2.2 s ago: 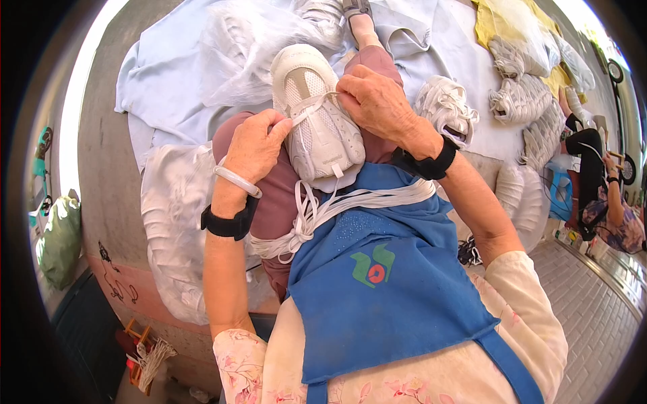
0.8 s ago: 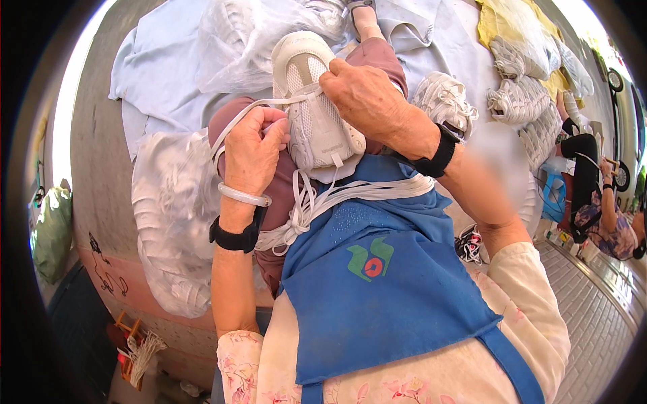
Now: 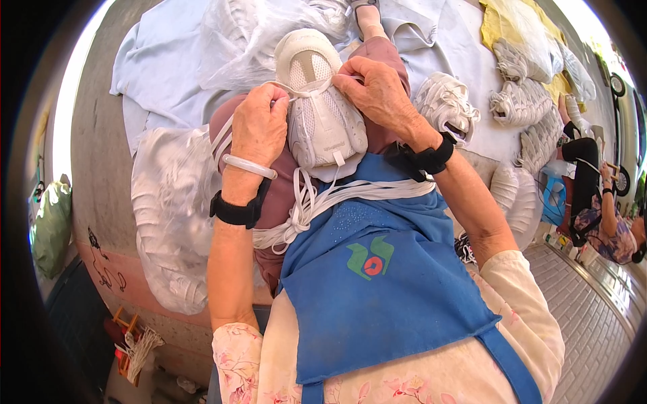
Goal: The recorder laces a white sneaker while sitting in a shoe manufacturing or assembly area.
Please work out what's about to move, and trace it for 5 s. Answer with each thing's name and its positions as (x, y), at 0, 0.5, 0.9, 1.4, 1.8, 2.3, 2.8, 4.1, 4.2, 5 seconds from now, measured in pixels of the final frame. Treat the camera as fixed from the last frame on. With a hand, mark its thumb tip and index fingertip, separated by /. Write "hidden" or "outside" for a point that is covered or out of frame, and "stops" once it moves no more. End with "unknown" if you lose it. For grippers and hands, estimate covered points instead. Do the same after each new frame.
white flat shoelace: (306, 92) (312, 89) (315, 88) (320, 85) (317, 84) (327, 86) (322, 87) (308, 86) (304, 90) (300, 96)
left hand: (283, 98)/(281, 98) (293, 88)/(286, 92) (300, 84)/(288, 82) (302, 88)/(292, 92) (318, 96)/(300, 90) (326, 98)/(314, 96) (329, 104)/(320, 99) (295, 113)/(291, 84) (287, 116)/(292, 89) (284, 115)/(294, 101)
right hand: (338, 78)/(342, 79) (335, 79)/(342, 83) (331, 81)/(336, 80) (341, 112)/(343, 81) (335, 108)/(339, 86) (350, 110)/(347, 98) (341, 114)/(341, 101) (310, 106)/(320, 101) (309, 107)/(319, 103) (307, 111)/(312, 106)

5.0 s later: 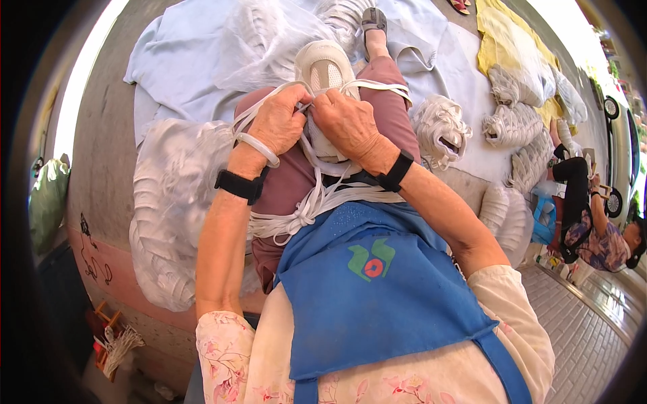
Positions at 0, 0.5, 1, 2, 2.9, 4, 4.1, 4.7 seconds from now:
white sneaker: (328, 96) (329, 104) (327, 101) (336, 98) (336, 103) (326, 75) (319, 75) (344, 69)
white flat shoelace: (313, 98) (325, 95) (324, 87) (346, 98) (337, 99) (345, 101) (350, 101) (351, 107)
left hand: (298, 113)/(308, 102) (308, 111)/(305, 101) (316, 109)/(337, 130) (317, 135)/(320, 140) (309, 101)/(312, 101) (353, 129)/(351, 132) (350, 138)/(346, 141) (325, 135)/(321, 135)
right hand: (318, 112)/(323, 108) (348, 109)/(355, 109) (438, 138)/(431, 167) (384, 172)/(384, 193) (353, 184)/(350, 203) (381, 155)/(368, 151) (385, 111)/(388, 116) (371, 90)/(385, 94)

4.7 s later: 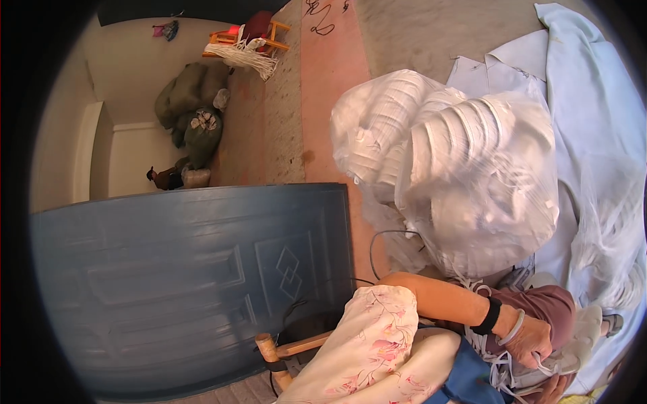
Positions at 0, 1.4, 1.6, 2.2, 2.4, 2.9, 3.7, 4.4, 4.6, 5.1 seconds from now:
white sneaker: (576, 341) (573, 343) (565, 340) (554, 359) (552, 361) (555, 351) (550, 356) stops
white flat shoelace: (546, 362) (550, 365) (546, 360) (558, 360) (556, 361) (554, 352) (554, 382) (550, 376) (547, 379) (546, 382)
left hand: (529, 366)/(531, 358) (535, 369)/(536, 360) (533, 362)/(532, 355) (514, 367)/(504, 364) (504, 379)/(498, 374) (500, 376)/(496, 371) (541, 373)/(523, 380) (500, 367)/(502, 358) (485, 396)/(477, 390) outside
right hand: (555, 364)/(551, 368) (555, 375)/(560, 372) (551, 370)/(553, 367) (550, 369)/(553, 370) (553, 363)/(558, 362) (559, 353)/(561, 356) outside outside/(497, 403) (495, 392)/(493, 378) (529, 382)/(526, 371)

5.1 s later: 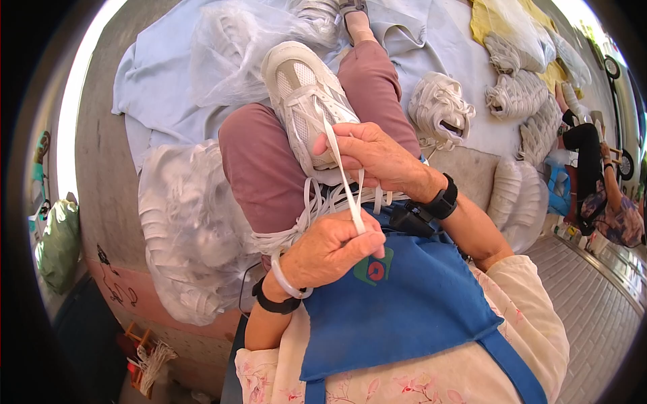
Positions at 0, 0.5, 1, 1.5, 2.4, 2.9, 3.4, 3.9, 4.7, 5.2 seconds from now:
white flat shoelace: (318, 109) (308, 102) stops
left hand: (376, 237)/(371, 252) (136, 279)/(150, 299) (122, 366)/(114, 354) (277, 114)/(274, 109) (280, 115)/(285, 108) (275, 128)/(281, 117) (269, 147)/(272, 129) (284, 174)/(288, 158) (286, 159)/(291, 157) (276, 123)/(273, 122)
right hand: (331, 137)/(317, 150) (380, 113)/(372, 126) (421, 91)/(420, 105) (336, 93)/(334, 89) (324, 105)/(324, 92) (331, 117)/(339, 98) (384, 76)/(385, 72) (354, 112)/(348, 113) (349, 105)/(348, 102) (339, 89)/(336, 87)

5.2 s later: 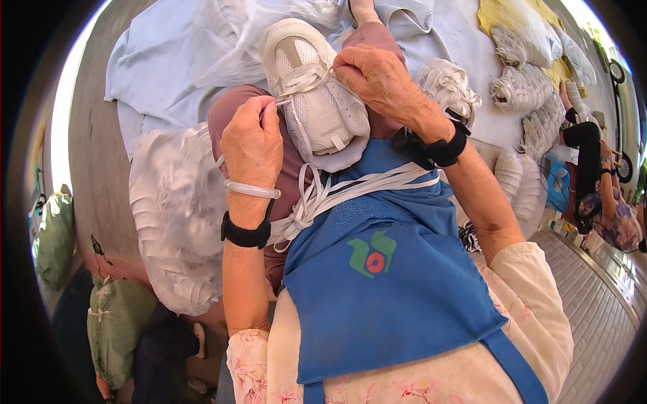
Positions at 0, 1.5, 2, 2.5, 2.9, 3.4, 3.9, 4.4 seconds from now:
white sneaker: (314, 93) (304, 86) (304, 71) stops
white flat shoelace: (303, 80) (292, 76) (281, 94) (282, 82) (284, 82) (287, 81) (292, 77) (281, 85)
left hand: (272, 104)/(269, 103) (281, 98)/(269, 84) (309, 103)/(294, 86) (302, 96)/(296, 86) (301, 93)/(297, 82) (308, 92)/(305, 79) (313, 90)/(308, 81) (311, 87)/(308, 79)
right hand: (342, 68)/(338, 67) (322, 69)/(328, 66) (353, 86)/(344, 70) (354, 75)/(344, 66) (352, 80)/(338, 76) (343, 79)/(333, 74) (339, 77)/(335, 74) (339, 76)/(334, 72)

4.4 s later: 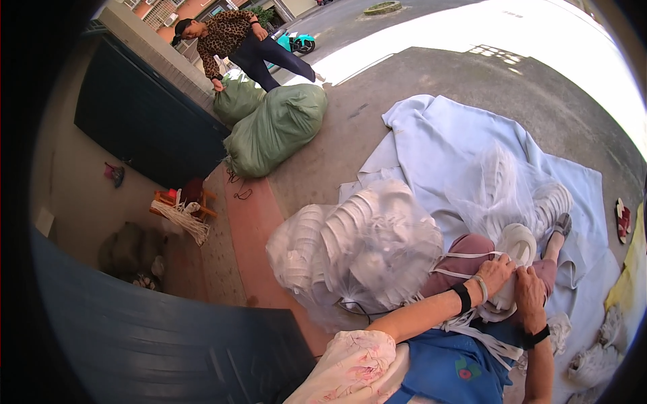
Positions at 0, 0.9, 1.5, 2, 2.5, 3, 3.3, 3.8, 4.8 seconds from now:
white flat shoelace: (495, 257) (492, 249) (517, 273) (515, 265) (514, 264) (514, 264) (526, 268) (520, 269) (515, 272)
left hand: (504, 271)/(507, 266) (508, 271)/(509, 266) (506, 275)/(507, 270) (500, 268)/(501, 265) (494, 269)/(492, 262) (496, 272)/(494, 268) (508, 274)/(508, 296) (501, 399)/(495, 394) (499, 314)/(492, 323)
right hand: (520, 278)/(520, 274) (520, 275)/(521, 273) (504, 286)/(507, 282) (499, 277)/(501, 274) (498, 275)/(502, 270) (505, 283)/(508, 283) (460, 354)/(456, 354) (514, 291)/(498, 296) (509, 310)/(499, 312)

